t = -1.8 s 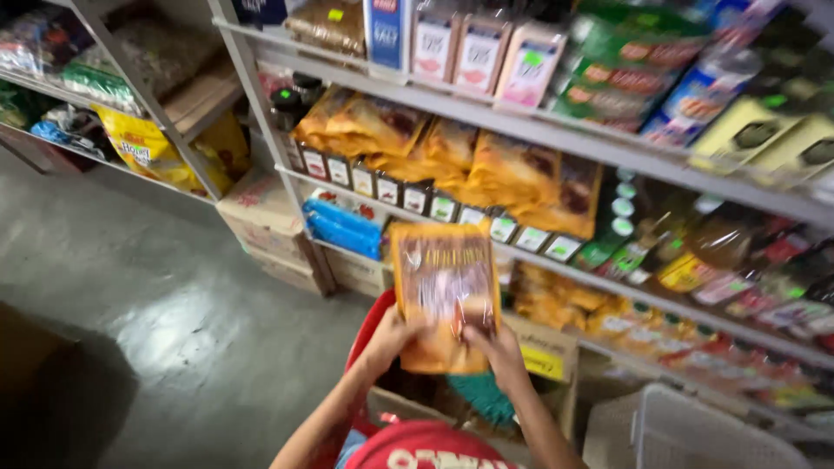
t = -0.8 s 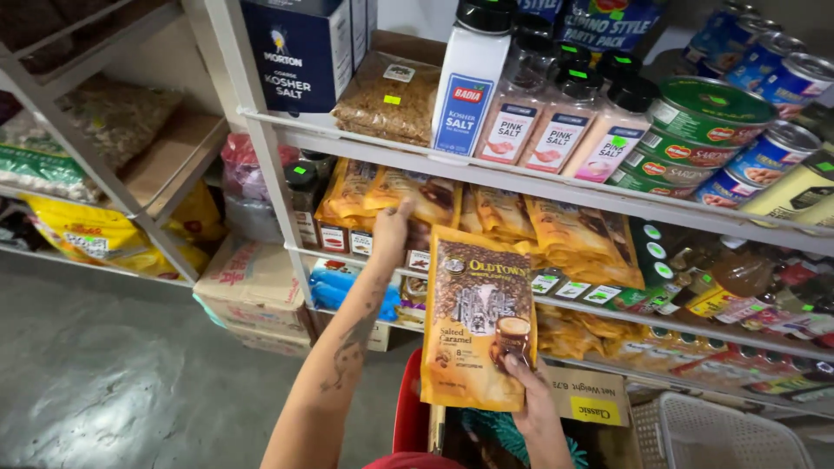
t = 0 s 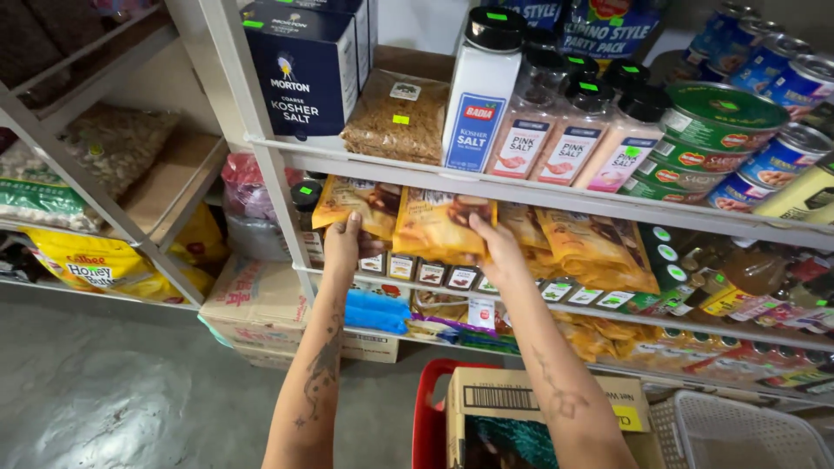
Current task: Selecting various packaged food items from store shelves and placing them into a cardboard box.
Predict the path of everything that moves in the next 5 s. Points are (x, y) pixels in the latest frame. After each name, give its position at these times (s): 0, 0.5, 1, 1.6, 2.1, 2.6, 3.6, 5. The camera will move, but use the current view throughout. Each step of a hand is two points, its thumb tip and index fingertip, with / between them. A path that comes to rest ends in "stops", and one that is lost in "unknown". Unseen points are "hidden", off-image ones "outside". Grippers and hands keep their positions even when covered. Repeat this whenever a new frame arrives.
orange OldTown coffee pouch: hidden hidden hidden hidden hidden hidden (519, 401) (481, 336)
teal microfiber duster: (508, 440) (508, 440) (508, 440) outside outside outside (643, 389) (556, 427)
left hand: (354, 213)/(365, 230) (361, 218)/(369, 238) (385, 249)/(387, 277) outside outside (520, 465)/(513, 458) (512, 421)/(506, 388) (461, 349)/(470, 342)
right hand: (473, 220)/(467, 214) (459, 239)/(474, 216) (469, 259)/(473, 234) outside/(565, 461) outside outside outside outside

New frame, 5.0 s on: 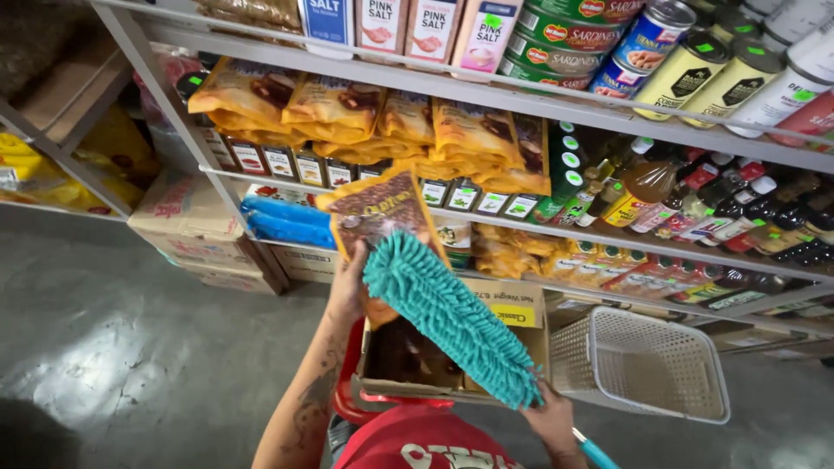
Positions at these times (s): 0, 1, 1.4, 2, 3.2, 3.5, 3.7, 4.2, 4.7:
orange OldTown coffee pouch: (384, 234) (456, 308) (466, 309) (463, 265) (408, 314) (383, 302) (332, 281) (383, 272) (399, 281)
teal microfiber duster: (456, 323) (505, 367) (505, 367) (505, 367) (473, 358) (461, 355) (474, 362) (424, 297) (456, 261)
left hand: (362, 245)/(374, 240) (431, 288)/(438, 280) (428, 295)/(435, 291) (472, 317)/(438, 265) (397, 323)/(403, 312) (370, 315)/(378, 304) (326, 297)/(327, 284) (359, 273)/(371, 262) (362, 273)/(387, 265)
right hand: (517, 401)/(532, 373) (492, 262)/(496, 250) (511, 302)/(515, 288) (461, 270)/(456, 281) (475, 374)/(480, 342) (478, 372)/(477, 352) (548, 389)/(537, 372) (489, 372)/(499, 341) (494, 345)/(510, 324)

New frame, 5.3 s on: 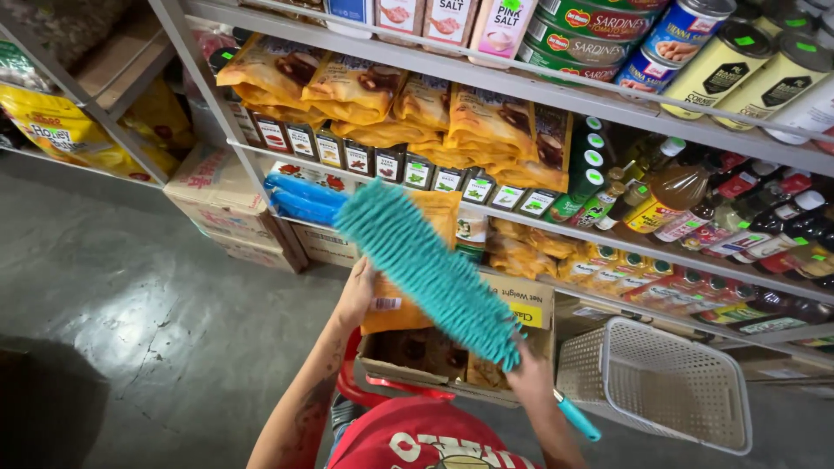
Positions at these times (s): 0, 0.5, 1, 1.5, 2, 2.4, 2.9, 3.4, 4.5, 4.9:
orange OldTown coffee pouch: (409, 263) (377, 247) (388, 255) (397, 269) (344, 254) (441, 301) (435, 276) (451, 303) (495, 316) (450, 277)
teal microfiber duster: (435, 279) (468, 284) (467, 264) (451, 260) (472, 363) (484, 356) stops
left hand: (373, 254)/(391, 249) (340, 241)/(367, 236) (351, 244)/(375, 239) (362, 254)/(384, 254) (297, 248)/(321, 242) (434, 308)/(429, 283) (460, 314)/(426, 284) (426, 294)/(427, 273) (472, 342)/(465, 311) (426, 321)/(427, 307)
right hand: (504, 357)/(513, 329) (508, 369)/(522, 346) (509, 348)/(524, 324) (503, 346)/(515, 323) (524, 394)/(517, 360) (457, 325)/(458, 299) (437, 340)/(453, 309) (476, 321)/(468, 321) (506, 323)/(509, 304) (485, 289)/(484, 255)

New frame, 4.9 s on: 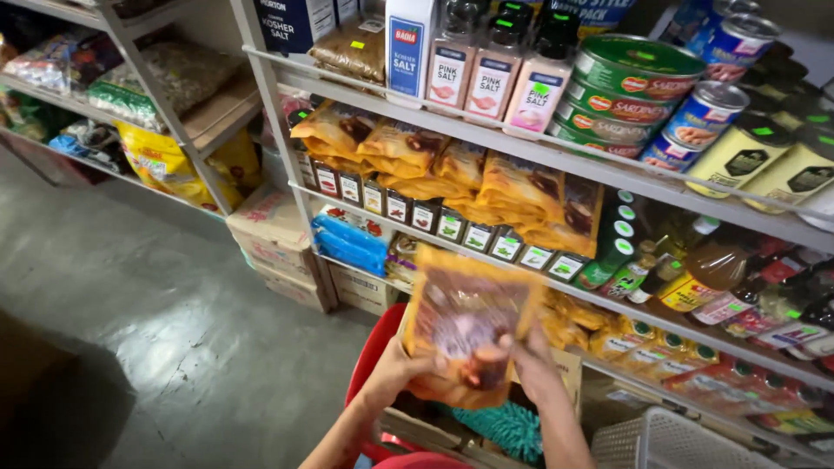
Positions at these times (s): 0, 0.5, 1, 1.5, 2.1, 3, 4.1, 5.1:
orange OldTown coffee pouch: (469, 326) (386, 272) (395, 250) (414, 274) (454, 322) (477, 335) (437, 221) (453, 163)
left hand: (441, 364)/(443, 351) (359, 298)/(368, 275) (360, 268)/(365, 257) (381, 238)/(391, 235) (442, 288)/(456, 265) (452, 336)/(464, 304) (388, 221)/(404, 208) (413, 164)/(409, 173)
right hand: (502, 342)/(505, 310) (415, 310)/(422, 296) (407, 288)/(406, 279) (440, 283)/(448, 270) (509, 310)/(519, 301) (486, 355)/(497, 339) (468, 252)/(469, 235) (482, 201)/(471, 192)

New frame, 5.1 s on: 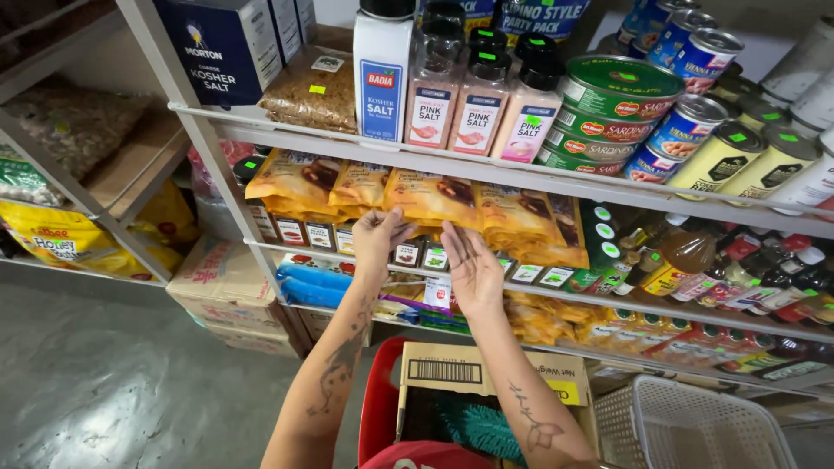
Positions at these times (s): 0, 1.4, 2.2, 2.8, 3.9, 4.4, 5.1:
teal microfiber duster: (489, 431) (489, 431) (489, 431) (489, 431) (521, 448) (519, 444) (524, 451)
left hand: (396, 209)/(393, 219) (408, 213)/(391, 193) (394, 205)/(393, 200) (420, 309)/(411, 306) (448, 454)/(439, 441) (456, 444)/(450, 442) (444, 447)/(440, 455)
right hand: (478, 238)/(465, 230) (448, 254)/(452, 222) (447, 257)/(465, 211) (491, 366)/(483, 349) (545, 467)/(535, 449) (543, 467)/(534, 444) outside/(545, 450)

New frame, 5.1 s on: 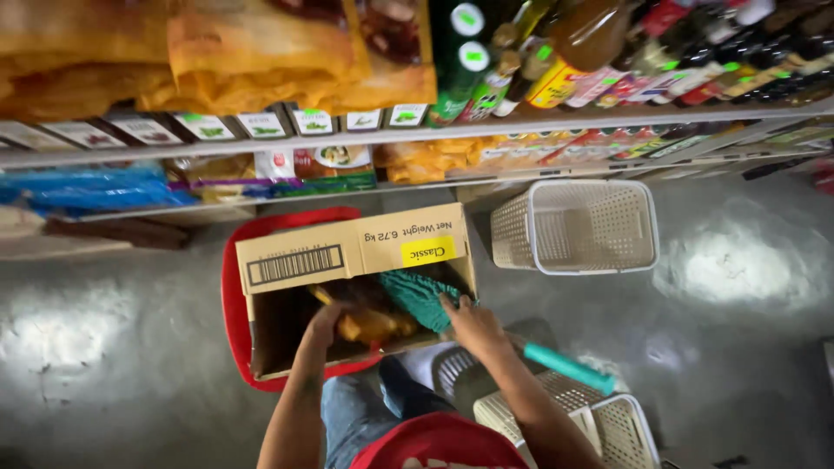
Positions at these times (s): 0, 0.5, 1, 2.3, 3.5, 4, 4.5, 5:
orange OldTown coffee pouch: (365, 319) (328, 342) (378, 331) (351, 318) (437, 289) (447, 288) (423, 336) (433, 346)
teal microfiber duster: (425, 300) (543, 340) (445, 283) (464, 371) (554, 316) stops
left hand: (356, 302)/(356, 307) (302, 356)/(310, 340) (368, 361)/(369, 308) (327, 334)/(321, 304) (433, 327)/(402, 301) (384, 318)/(386, 276) (389, 317)/(395, 301) (372, 318)/(381, 315)
right hand: (448, 327)/(445, 293) (613, 389)/(611, 345) (471, 371)/(494, 341) (459, 325)/(457, 280) (455, 322)/(447, 280) (471, 294)/(473, 278) (483, 285)/(468, 268) (476, 289)/(466, 281)

